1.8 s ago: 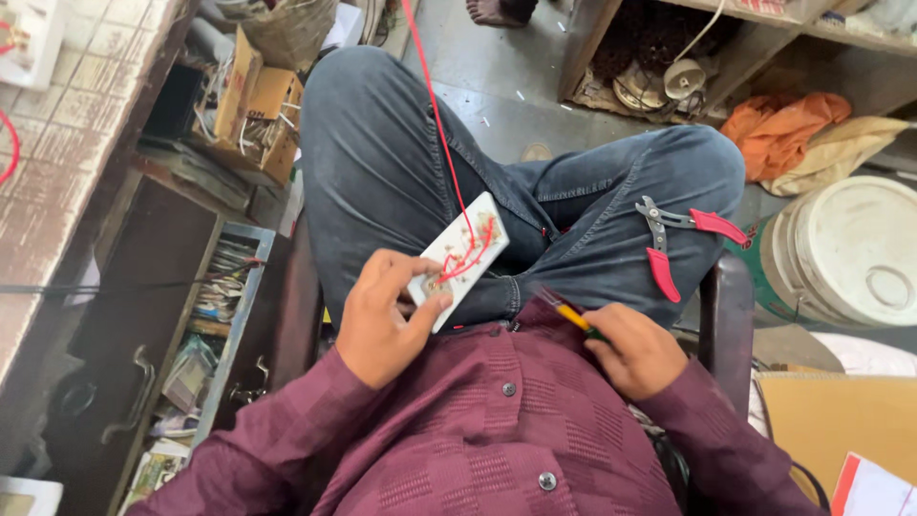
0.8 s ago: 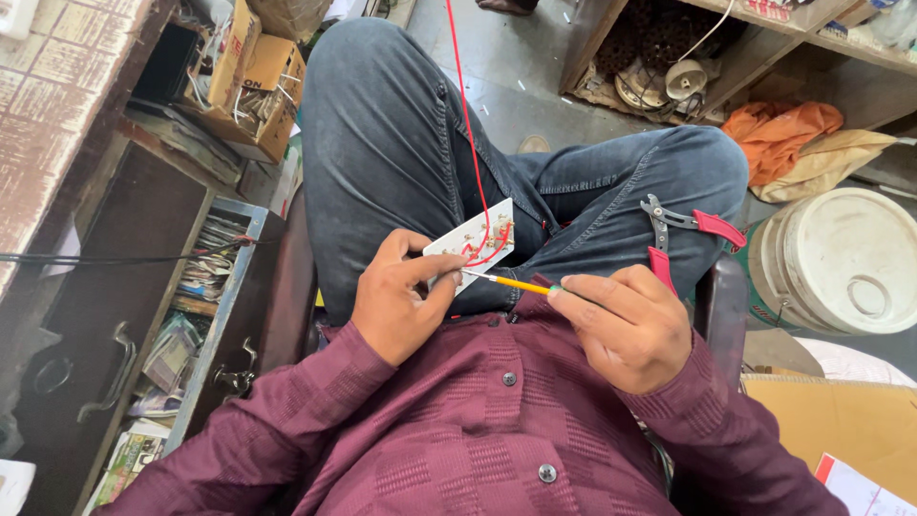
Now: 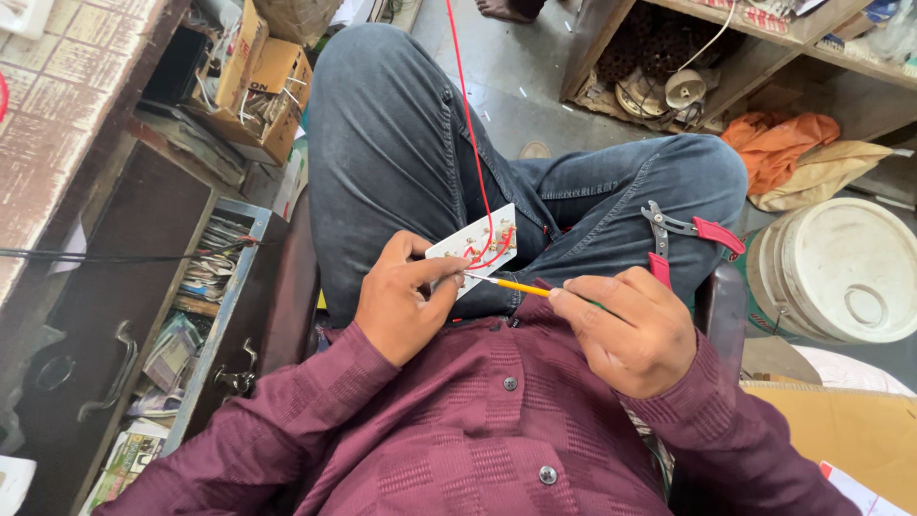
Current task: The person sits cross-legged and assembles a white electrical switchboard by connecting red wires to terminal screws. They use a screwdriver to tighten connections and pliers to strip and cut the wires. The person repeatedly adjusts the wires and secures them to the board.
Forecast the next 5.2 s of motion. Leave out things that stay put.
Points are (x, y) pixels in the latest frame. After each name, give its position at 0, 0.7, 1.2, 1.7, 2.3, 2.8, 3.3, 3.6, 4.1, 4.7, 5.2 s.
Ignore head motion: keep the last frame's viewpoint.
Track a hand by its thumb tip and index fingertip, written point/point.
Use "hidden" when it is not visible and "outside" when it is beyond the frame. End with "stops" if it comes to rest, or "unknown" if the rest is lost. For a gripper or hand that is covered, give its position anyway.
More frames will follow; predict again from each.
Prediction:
white switchboard plate: (464, 254) (466, 256) (452, 243) (432, 284) (511, 284) (482, 295) (470, 297) (464, 297) (458, 294) stops
yellow and green screwdriver: (534, 291) (528, 292) (579, 243) (531, 237) (691, 262) (472, 330) (568, 347) (492, 310) (483, 300) (467, 331) (495, 328)
long red wire: (471, 132) (469, 124) (473, 122) (524, 131) (647, 222) (544, 182) (571, 307) (564, 224) (554, 222) (533, 218) (547, 217)
left hand: (455, 277)/(461, 262) (459, 279)/(466, 261) (422, 221)/(442, 188) (443, 250)/(458, 223) (509, 256)/(474, 239) (431, 325)/(443, 308) (391, 358)/(384, 356) (349, 341)/(373, 325) (361, 357)/(332, 341) (336, 313)/(349, 295) (336, 324)/(361, 322)
right hand: (571, 316)/(553, 294) (535, 322)/(553, 308) (574, 265)/(584, 249) (553, 219)/(523, 209) (712, 251)/(699, 214) (491, 327)/(471, 307) (581, 340)/(559, 305) (518, 318)/(500, 305) (502, 303)/(484, 290) (500, 321)/(475, 308) (507, 312)/(484, 299)

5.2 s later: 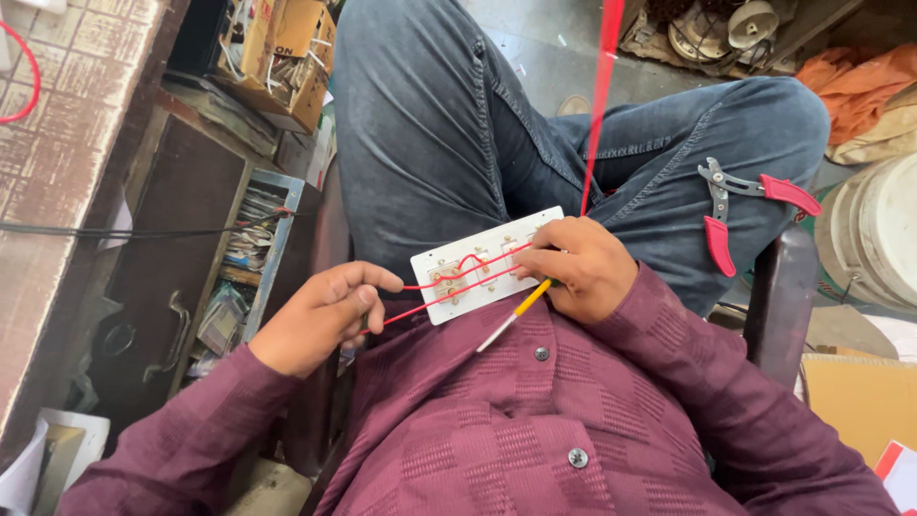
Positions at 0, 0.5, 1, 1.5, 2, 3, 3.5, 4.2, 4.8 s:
white switchboard plate: (490, 264) (490, 266) (490, 265) (486, 266) (529, 258) (515, 252) (529, 261) stops
yellow and green screwdriver: (532, 298) (532, 270) (522, 264) (544, 269) (644, 283) (604, 299) stops
red-handled wire stripper pliers: (736, 199) (736, 199) (736, 199) (736, 199) (736, 199) (617, 285) (607, 294) (607, 277) (600, 280)
long red wire: (589, 179) (588, 178) (595, 175) (600, 168) (571, 154) (613, 135) (583, 135) (403, 110) (452, 110)
left hand: (372, 293)/(396, 291) (385, 318)/(389, 281) (379, 329)/(380, 293) (454, 297)/(454, 275) (519, 257)/(516, 255) (547, 245)/(547, 240) (561, 242)/(559, 228) (531, 246)/(551, 188) (543, 256)/(557, 244)
right hand: (545, 281)/(520, 268) (533, 268)/(524, 259) (531, 267)/(525, 256) (537, 269)/(530, 253) (581, 291)/(580, 274) (616, 315)/(595, 256) (604, 331)/(575, 281) (588, 310)/(591, 239) (584, 307)/(589, 238)

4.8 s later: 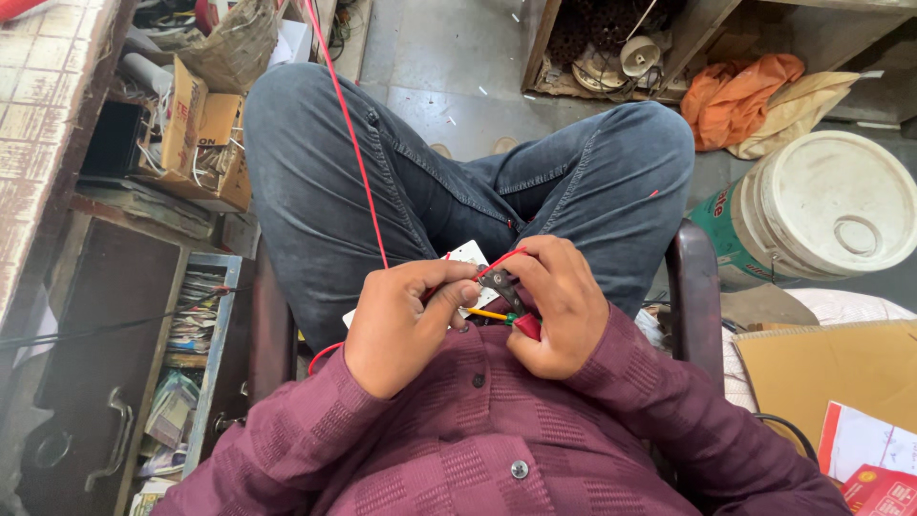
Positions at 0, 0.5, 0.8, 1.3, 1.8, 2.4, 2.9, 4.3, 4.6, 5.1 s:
red-handled wire stripper pliers: (516, 301) (514, 298) (510, 305) (509, 313) (682, 226) (576, 235) (576, 235) (576, 235) (565, 241) (576, 242)
long red wire: (362, 172) (328, 170) (365, 166) (360, 154) (313, 157) (294, 204) (292, 217) (298, 193) (301, 194) (344, 165)
short red wire piece: (321, 355) (321, 355) (321, 355) (321, 355) (321, 355) (388, 316) (430, 292) (464, 254) stops
left hand: (470, 288)/(483, 275) (492, 302)/(473, 282) (499, 304)/(449, 308) (489, 305)/(439, 328) (497, 381)/(499, 384) (419, 331)/(422, 325) (416, 332)/(407, 333) (422, 308)/(417, 297) (417, 295)/(421, 290) (451, 275)/(459, 266)
right hand: (521, 328)/(509, 264) (514, 328)/(513, 278) (519, 337)/(501, 295) (517, 356)/(491, 299) (620, 241)/(622, 240) (493, 318)/(477, 290) (459, 302)/(454, 299) (505, 277)/(504, 268) (552, 289)/(562, 216) (567, 271)/(562, 207)

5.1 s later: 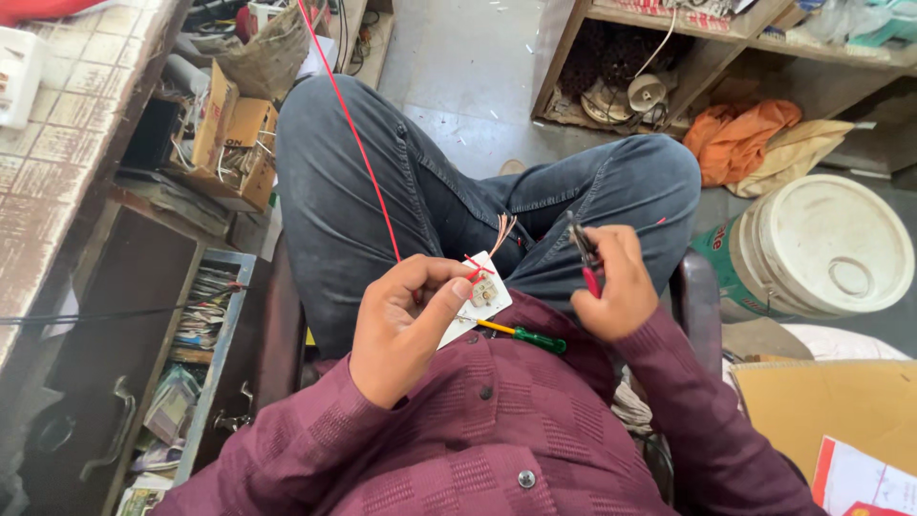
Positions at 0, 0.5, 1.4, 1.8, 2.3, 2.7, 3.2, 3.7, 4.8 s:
white switchboard plate: (458, 304) (458, 304) (458, 304) (458, 304) (458, 304) (458, 304) (458, 304) (519, 297) (553, 240)
red-handled wire stripper pliers: (587, 261) (529, 306) (517, 319) (542, 293) (606, 257) (607, 284) stops
long red wire: (370, 172) (382, 173) (407, 168) (407, 163) (379, 156) (371, 119) outside hidden outside
short red wire piece: (477, 267) (477, 267) (477, 267) (477, 267) (477, 267) (491, 261) (509, 254) (600, 117) outside
left hand: (464, 285)/(472, 277) (478, 292)/(487, 285) (503, 311)/(468, 305) (499, 308)/(472, 304) (455, 287)/(471, 305) (509, 279)/(517, 259) (530, 126)/(538, 144) unknown
right hand: (573, 291)/(572, 228) (532, 334)/(516, 263) (529, 354)/(507, 307) (537, 349)/(516, 288) (598, 272)/(616, 207) (525, 281)/(500, 277) (536, 215)/(507, 223) outside outside

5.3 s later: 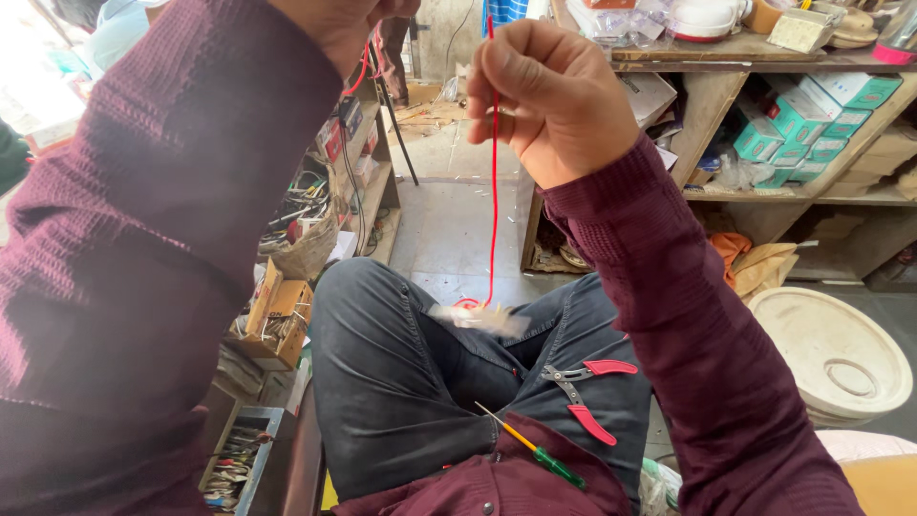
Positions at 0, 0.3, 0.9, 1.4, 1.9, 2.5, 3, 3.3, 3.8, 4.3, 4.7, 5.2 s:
white switchboard plate: (480, 318) (473, 353) (477, 324) (482, 343) (500, 369) (477, 341) (481, 370) (477, 323) (514, 400) (470, 460) (466, 449) (474, 445)
long red wire: (358, 75) (352, 71) (355, 75) hidden hidden hidden hidden hidden (417, 257) (417, 326) stops
short red wire piece: (494, 179) (485, 182) (487, 183) (493, 189) (504, 230) (473, 225) (483, 230) (488, 195) (518, 251) (620, 414) (567, 405) (570, 372)
left hand: (454, 6)/(438, 13) (455, 11)/(440, 16) (458, 15)/(443, 15) (454, 28)/(439, 24) (423, 35)/(406, 41) (475, 44)/(449, 63) (435, 63)/(493, 9) (403, 112)/(415, 128) (512, 435)/(528, 381) (479, 485)/(479, 414) (478, 451)/(479, 434) (478, 453)/(481, 430)
right hand: (506, 39)/(483, 66) (492, 49)/(479, 78) (489, 49)/(457, 68) (473, 70)/(497, 84) (474, 130)/(503, 140) (489, 133)/(463, 136) (496, 126)/(481, 135) (502, 99)/(494, 120) (622, 159)/(606, 168) (656, 337)/(659, 342) (561, 439)/(559, 433) (547, 434)/(538, 427)

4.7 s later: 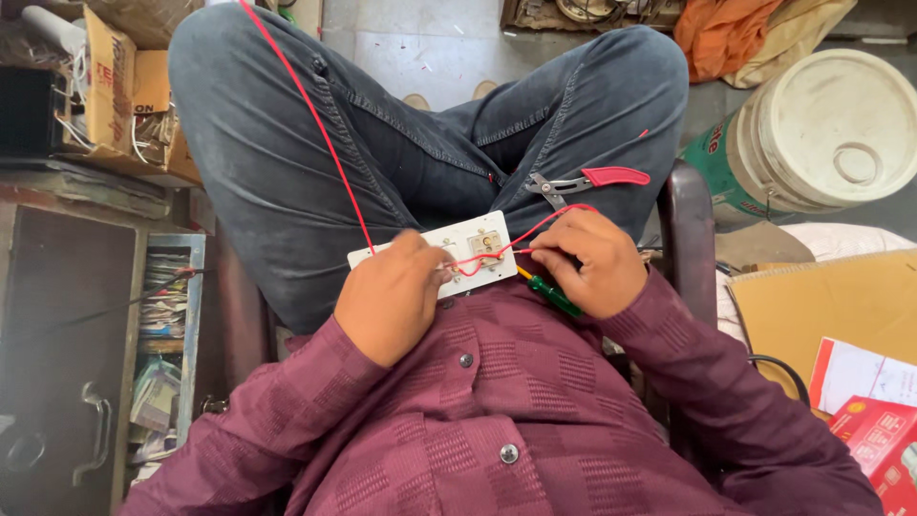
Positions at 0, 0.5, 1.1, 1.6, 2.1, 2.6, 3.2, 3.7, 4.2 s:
short red wire piece: (552, 218) (559, 179) (562, 181) (562, 181) (557, 175) (556, 174) (549, 180) (547, 179) (541, 175)
left hand: (446, 274)/(448, 255) (446, 276)/(450, 252) (443, 269)/(448, 258) (438, 271)/(454, 253) (441, 266)/(450, 259) (441, 268)/(454, 246) (441, 276)/(437, 259) (436, 274)/(429, 270) (406, 279)/(426, 275)
right hand: (540, 256)/(539, 249) (525, 249)/(516, 243) (514, 254)/(509, 246) (514, 255)/(509, 247) (512, 249)/(508, 243) (511, 250)/(507, 244) (491, 265)/(490, 251) stops

